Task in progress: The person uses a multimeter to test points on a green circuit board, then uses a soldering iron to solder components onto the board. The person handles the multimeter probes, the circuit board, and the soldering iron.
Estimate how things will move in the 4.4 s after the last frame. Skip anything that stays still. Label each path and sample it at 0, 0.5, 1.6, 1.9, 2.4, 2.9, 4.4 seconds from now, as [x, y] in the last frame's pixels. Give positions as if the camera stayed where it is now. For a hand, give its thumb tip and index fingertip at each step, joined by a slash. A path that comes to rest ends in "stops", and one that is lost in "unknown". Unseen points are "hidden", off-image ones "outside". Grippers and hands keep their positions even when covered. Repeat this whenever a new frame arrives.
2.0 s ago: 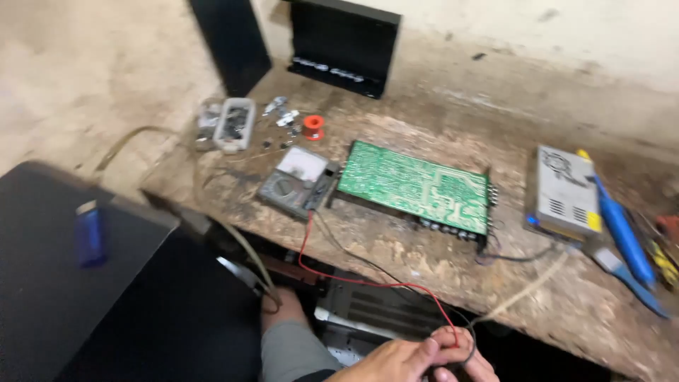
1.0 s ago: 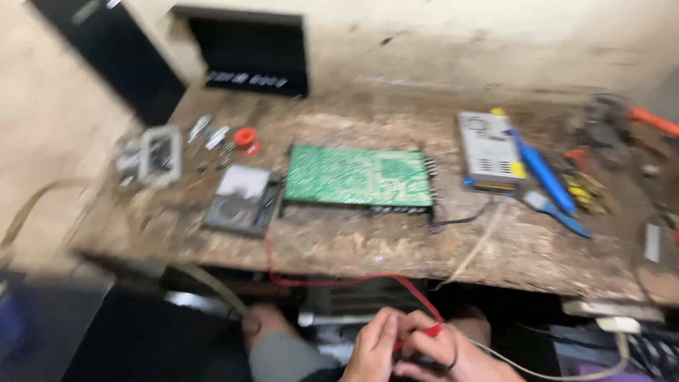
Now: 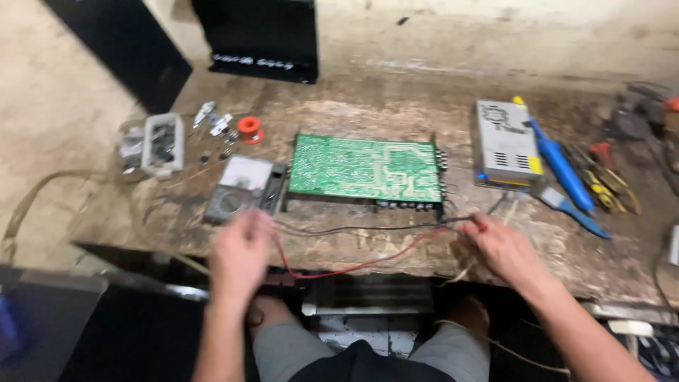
grey analog multimeter: [245, 191] [251, 190] [249, 207] [246, 218] [246, 218] [246, 218] [251, 211]
red and black multimeter probes: [471, 222] [477, 145] [551, 287] [537, 283] [419, 207] [512, 254] [468, 261]
left hand: [269, 222]/[263, 217] [213, 196]/[213, 194] [266, 228]/[222, 207] [300, 208]/[280, 193] [408, 222]/[409, 226] [432, 280]/[437, 262] [278, 203]/[220, 190]
right hand: [468, 240]/[468, 232] [454, 155]/[464, 152] [522, 296]/[518, 278] [511, 291]/[506, 280] [500, 254]/[493, 240] [500, 256]/[497, 243] [445, 259]/[456, 260]

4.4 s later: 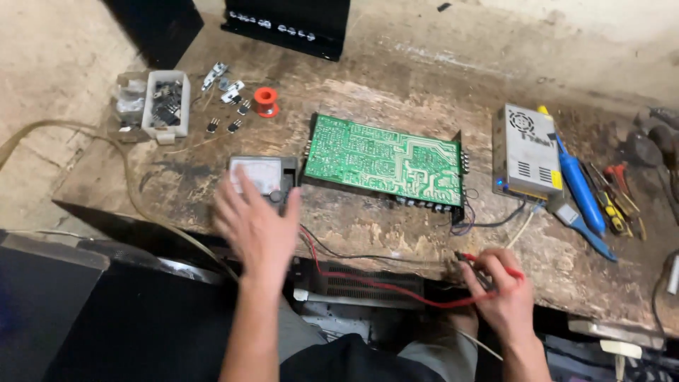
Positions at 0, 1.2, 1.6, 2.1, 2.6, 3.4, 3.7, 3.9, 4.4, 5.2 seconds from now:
grey analog multimeter: [262, 191] [332, 238] [333, 238] [333, 238] [334, 239] [335, 236] stops
red and black multimeter probes: [488, 271] [513, 164] [500, 156] [498, 155] [498, 155] [492, 154] [497, 154] stops
left hand: [298, 187]/[235, 165] [358, 258]/[318, 224] [359, 258]/[318, 225] [358, 257]/[318, 225] [358, 258]/[318, 224] [359, 256]/[302, 220] [364, 254]/[298, 220] [364, 253]/[302, 219] [331, 263]/[312, 260] [320, 278]/[332, 251]
right hand: [464, 266]/[475, 269] [489, 172]/[504, 172] [482, 171]/[499, 170] [481, 170]/[497, 168] [482, 170]/[496, 168] [479, 169]/[494, 167] stops

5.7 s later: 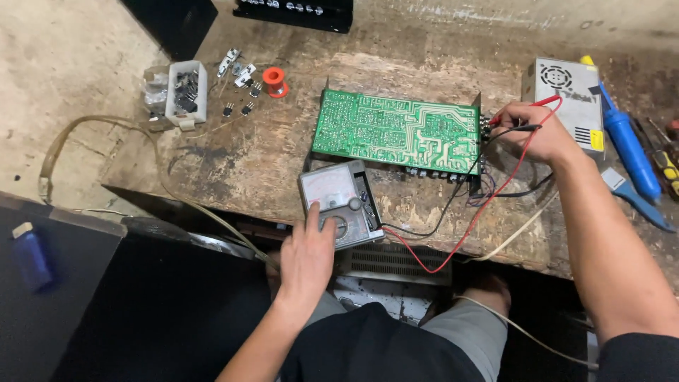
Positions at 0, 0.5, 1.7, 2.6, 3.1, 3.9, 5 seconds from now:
left hand: [327, 232]/[328, 228] [337, 226]/[334, 221] [338, 226]/[330, 223] [340, 229]/[330, 227] [294, 184]/[290, 178] [331, 103]/[299, 95] [332, 109]/[302, 96]

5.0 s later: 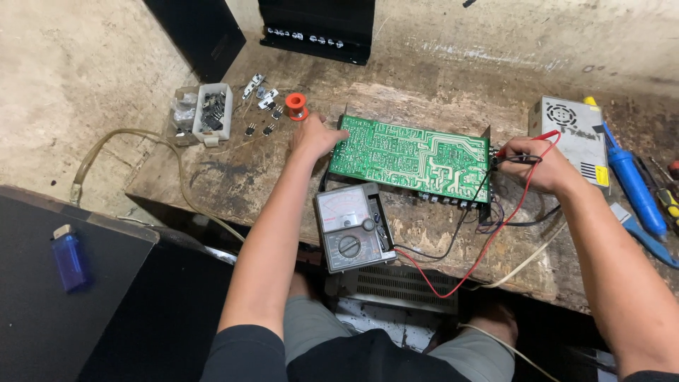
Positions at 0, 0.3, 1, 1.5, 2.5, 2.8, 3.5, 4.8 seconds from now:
left hand: [352, 134]/[323, 121] [350, 137]/[321, 121] [349, 140]/[323, 121] [355, 136]/[326, 120] [348, 149]/[320, 115] [347, 152]/[319, 116] [345, 148]/[322, 117] [300, 133]/[299, 136]
right hand: [506, 167]/[522, 165] [505, 168]/[520, 166] [506, 168]/[522, 166] [505, 168]/[519, 168] [506, 169]/[522, 166] [508, 167]/[522, 165] [501, 168]/[515, 165] [500, 155]/[515, 152]

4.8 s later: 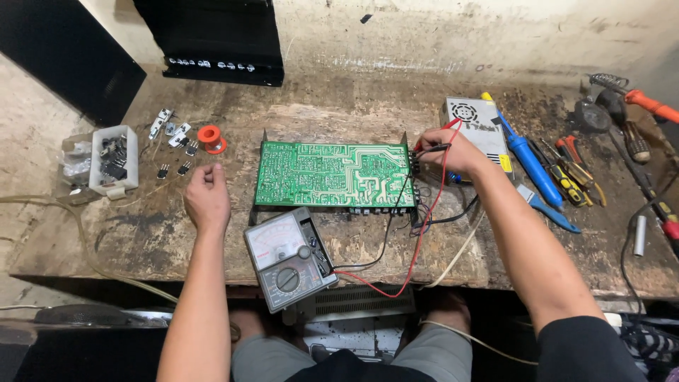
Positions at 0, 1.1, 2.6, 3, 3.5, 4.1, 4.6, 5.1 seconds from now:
left hand: [219, 169]/[219, 172] [267, 183]/[248, 155] [232, 177]/[231, 174] stops

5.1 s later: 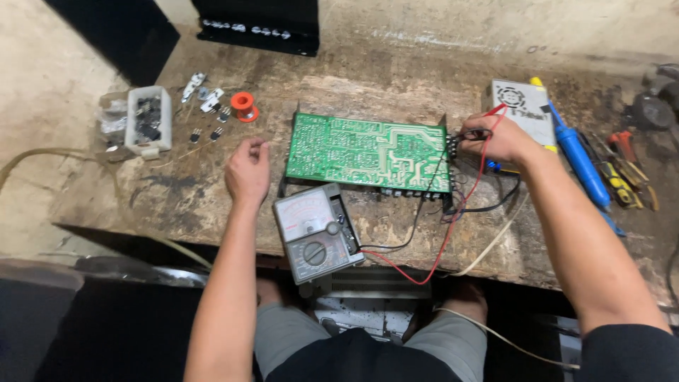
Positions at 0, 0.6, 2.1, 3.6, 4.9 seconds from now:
red and black multimeter probes: [477, 128] [479, 130] [478, 129] [477, 130] [493, 127]
left hand: [266, 147]/[262, 144] [272, 136]/[267, 141] [307, 127]/[283, 121] [311, 141]/[279, 124] [299, 123]/[275, 123]

